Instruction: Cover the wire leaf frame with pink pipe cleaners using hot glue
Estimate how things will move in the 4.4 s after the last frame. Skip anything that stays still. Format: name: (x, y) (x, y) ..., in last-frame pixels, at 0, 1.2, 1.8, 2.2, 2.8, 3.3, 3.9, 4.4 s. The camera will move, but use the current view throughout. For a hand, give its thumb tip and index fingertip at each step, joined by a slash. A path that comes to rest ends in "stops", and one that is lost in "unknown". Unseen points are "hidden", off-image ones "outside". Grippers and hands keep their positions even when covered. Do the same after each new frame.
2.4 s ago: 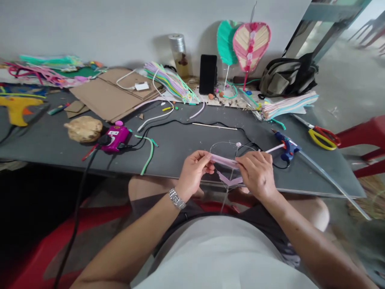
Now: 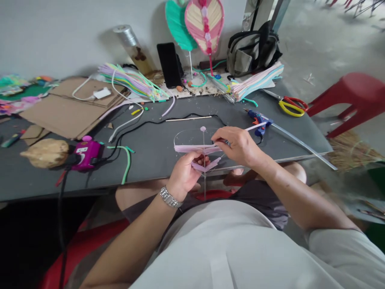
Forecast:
wire leaf frame with pink strips: (202, 150) (198, 152) (195, 154) (193, 153) (191, 153) (189, 152) (188, 155) (186, 156)
long pink pipe cleaner: (224, 140) (219, 141) (216, 140) (214, 137) (213, 135) (215, 137) (210, 137) (207, 138)
left hand: (204, 152)/(201, 153) (200, 153)/(198, 155) (199, 151)/(195, 155) (197, 149)/(195, 156) (196, 150)/(196, 158) (193, 150)/(192, 160) (191, 153)/(190, 160) (181, 148)/(188, 159)
right hand: (219, 140)/(213, 145) (208, 147)/(205, 153) (207, 149)/(203, 155) (204, 147)/(204, 152) (200, 146)/(201, 152) (201, 149)/(200, 155) (203, 149)/(199, 158) (199, 149)/(197, 157)

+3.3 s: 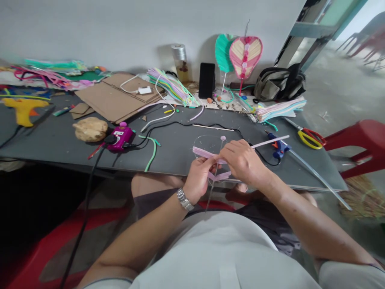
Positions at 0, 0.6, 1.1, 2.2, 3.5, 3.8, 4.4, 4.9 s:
long pink pipe cleaner: (242, 149) (237, 148) (236, 148) (242, 152) (239, 156) (238, 158) (240, 152) (235, 150)
left hand: (222, 156)/(216, 165) (218, 159)/(214, 165) (212, 152)/(214, 163) (215, 158)/(212, 164) (212, 157)/(210, 165) (213, 158)/(210, 164) (213, 159)/(211, 164) (210, 158)/(211, 163)
right hand: (226, 157)/(223, 162) (228, 158)/(222, 164) (226, 157)/(221, 163) (227, 156)/(225, 163) (246, 153)/(240, 159) (247, 158)/(239, 162) (217, 157)/(220, 163) (217, 158)/(218, 162)

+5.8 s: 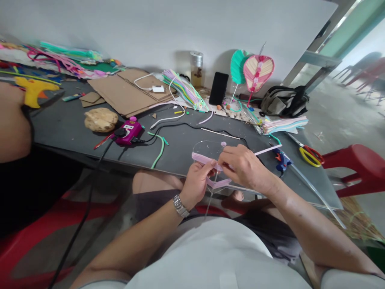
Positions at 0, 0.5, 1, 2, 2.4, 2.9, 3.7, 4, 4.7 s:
wire leaf frame with pink strips: (216, 165) (216, 165) (216, 165) (216, 164) (225, 166) (229, 168) (226, 162) (224, 158) (214, 163)
long pink pipe cleaner: (239, 158) (240, 159) (243, 160) (243, 154) (257, 147) (265, 154) (194, 162) (179, 161) (179, 172)
left hand: (219, 159)/(217, 170) (220, 161)/(218, 168) (219, 161)/(217, 168) (219, 163)/(215, 166) (228, 163)/(219, 163) (231, 165)/(222, 156) (230, 164)/(222, 161) (213, 157)/(219, 158) (215, 162)/(215, 166)
right hand: (221, 163)/(224, 170) (221, 164)/(225, 172) (225, 163)/(225, 168) (230, 148)/(230, 142) (236, 168)/(232, 168) (233, 169)/(230, 168) (228, 162)/(225, 163) (226, 158)/(222, 160) (217, 163)/(219, 168)

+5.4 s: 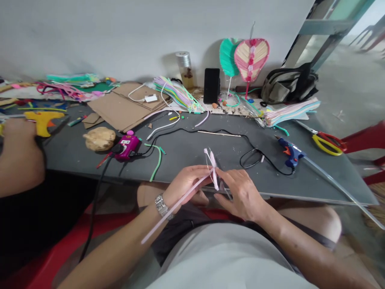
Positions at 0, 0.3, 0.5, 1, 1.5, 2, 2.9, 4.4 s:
wire leaf frame with pink strips: (215, 172) (208, 168) stops
long pink pipe cleaner: (183, 199) (167, 180) (171, 181) (185, 188) (183, 189) (188, 195) (190, 188) (185, 190)
blue hot glue gun: (292, 153) (292, 153) (292, 153) (292, 153) (292, 153) (292, 153) (295, 153) (240, 173)
left hand: (214, 172)/(215, 171) (206, 166)/(207, 168) (203, 174)/(206, 165) (209, 207)/(214, 198) (195, 165)/(201, 165) (202, 168)/(208, 163) (204, 168)/(207, 162) (201, 165)/(203, 165)
right hand: (220, 189)/(215, 172) (223, 177)/(211, 166) (223, 172)/(211, 164) (220, 167)/(207, 164) (222, 166)/(207, 164) (223, 167)/(210, 163) (291, 150)/(298, 163) (234, 184)/(241, 191)

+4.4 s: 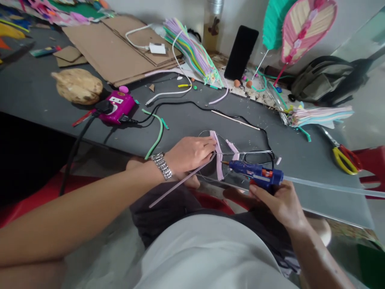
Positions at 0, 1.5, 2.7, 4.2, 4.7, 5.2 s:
long pink pipe cleaner: (188, 177) (179, 175) (180, 176) (176, 174) hidden hidden
blue hot glue gun: (257, 174) (229, 168) (225, 167) (343, 169) (310, 165) (310, 165)
right hand: (250, 186)/(253, 193) (237, 177)/(242, 180) (237, 177)/(245, 181) (316, 171)/(312, 177) (291, 173)/(290, 173) (206, 181)/(198, 171)

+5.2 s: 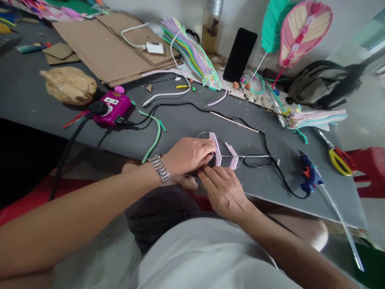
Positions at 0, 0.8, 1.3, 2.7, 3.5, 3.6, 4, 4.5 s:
long pink pipe cleaner: hidden (189, 174) (193, 187) (199, 185) (202, 187) (202, 187) (205, 186) (206, 184)
right hand: (205, 185)/(198, 174) (192, 194)/(196, 172) (198, 192)/(202, 175) (202, 191)/(205, 178) (204, 189)/(206, 179) (204, 189)/(206, 178) (214, 175)/(209, 174) (214, 175)/(212, 174)

